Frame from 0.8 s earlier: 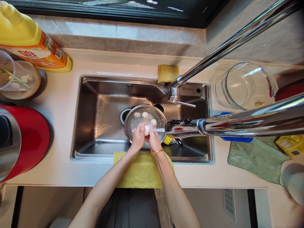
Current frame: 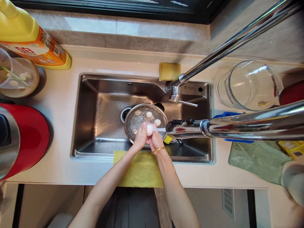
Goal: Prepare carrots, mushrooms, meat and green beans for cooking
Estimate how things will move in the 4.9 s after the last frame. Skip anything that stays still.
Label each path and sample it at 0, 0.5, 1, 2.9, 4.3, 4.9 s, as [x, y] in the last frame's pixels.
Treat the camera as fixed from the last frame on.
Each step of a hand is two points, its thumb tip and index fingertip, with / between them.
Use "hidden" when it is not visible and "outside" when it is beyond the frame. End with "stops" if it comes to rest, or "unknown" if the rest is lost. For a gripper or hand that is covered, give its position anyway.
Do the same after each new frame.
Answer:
white button mushroom: [150, 129] [147, 128] [148, 127] [155, 135] [150, 138] hidden
white button mushroom: hidden hidden hidden [148, 122] [146, 127] [139, 126]
left hand: [146, 123]/[152, 126] [141, 120]/[150, 123] [143, 116]/[143, 112] [151, 125]/[150, 124] [151, 130]/[150, 124] [140, 119]/[141, 122]
right hand: [150, 123]/[146, 128] [147, 123]/[145, 126] [146, 118]/[148, 122] [153, 125]/[153, 126] [145, 127]/[146, 129] [149, 119]/[149, 118]

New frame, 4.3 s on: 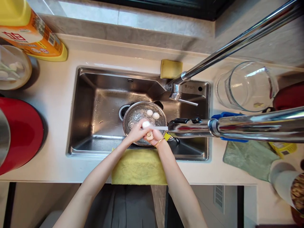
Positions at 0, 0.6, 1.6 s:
white button mushroom: [149, 136] hidden [145, 131]
white button mushroom: [146, 125] [139, 124] hidden
left hand: [151, 128]/[150, 122] [139, 117]/[140, 120] [142, 125]/[143, 121]
right hand: [144, 124]/[145, 127] [148, 116]/[149, 115] [141, 121]/[138, 124]

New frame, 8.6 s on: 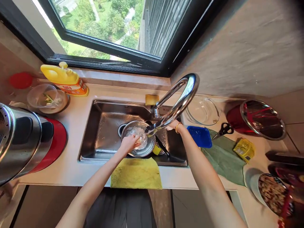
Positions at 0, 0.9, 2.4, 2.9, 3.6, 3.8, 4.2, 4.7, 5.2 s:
left hand: [140, 144]/[138, 138] [139, 151]/[133, 146] outside outside outside outside outside outside outside

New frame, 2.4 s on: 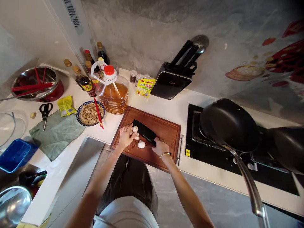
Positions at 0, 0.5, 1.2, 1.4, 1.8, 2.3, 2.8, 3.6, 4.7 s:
black kitchen knife: [146, 133] [168, 130] [173, 143] [171, 145] [177, 145] [176, 145] [177, 143] stops
white button mushroom: hidden [142, 142] [155, 145] [155, 145] [160, 141] [160, 142] [159, 141] [156, 142] [156, 142]
white button mushroom: hidden [137, 136] [137, 136] [137, 136] [137, 136] [137, 136] [137, 136] [143, 138] [154, 138]
left hand: [135, 132]/[133, 124] [141, 145]/[139, 143] [153, 150]/[152, 145] [153, 150]/[151, 145] [162, 145]/[156, 140] [161, 145]/[155, 141] [156, 142]/[152, 138] [145, 139]/[141, 136] [155, 139]/[152, 137]
right hand: [155, 146]/[155, 141] [169, 147]/[170, 148] [174, 160]/[172, 164] [173, 162]/[171, 166] [177, 161]/[174, 165] [175, 162]/[171, 167] [171, 157]/[168, 161] [175, 159]/[173, 164] [171, 156]/[168, 163]

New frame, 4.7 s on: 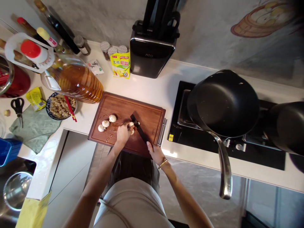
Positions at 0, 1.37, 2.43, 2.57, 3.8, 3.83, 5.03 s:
white button mushroom: [131, 125] [114, 126] stops
white button mushroom: [113, 118] [130, 120] [107, 117] stops
white button mushroom: [105, 124] [105, 124] hidden hidden [131, 121] [131, 121] [114, 118]
left hand: [132, 126]/[131, 123] [132, 122]/[128, 116] [118, 118]/[116, 113] [110, 121]/[109, 115] [131, 123]/[130, 119] [131, 123]/[129, 119] [108, 124]/[103, 115]

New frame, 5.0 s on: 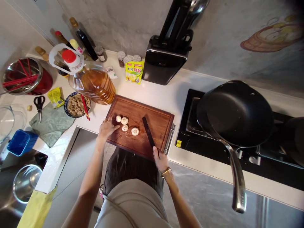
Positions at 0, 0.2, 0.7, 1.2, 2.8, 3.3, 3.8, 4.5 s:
black kitchen knife: hidden hidden [149, 134] [149, 137] hidden [166, 137] [113, 223] outside
white button mushroom: [114, 130] [114, 130] [138, 123] [138, 124] [134, 121] [134, 121] [134, 121] hidden
mushroom stem trimmings: [148, 126] [148, 126] [148, 126] [148, 126] [149, 126] [145, 133] [80, 185] outside
left hand: [118, 126]/[114, 117] [114, 131]/[115, 126] [141, 125]/[137, 118] [138, 126]/[137, 120] [149, 130]/[151, 126] [145, 131]/[146, 129] [87, 175]/[89, 171] outside

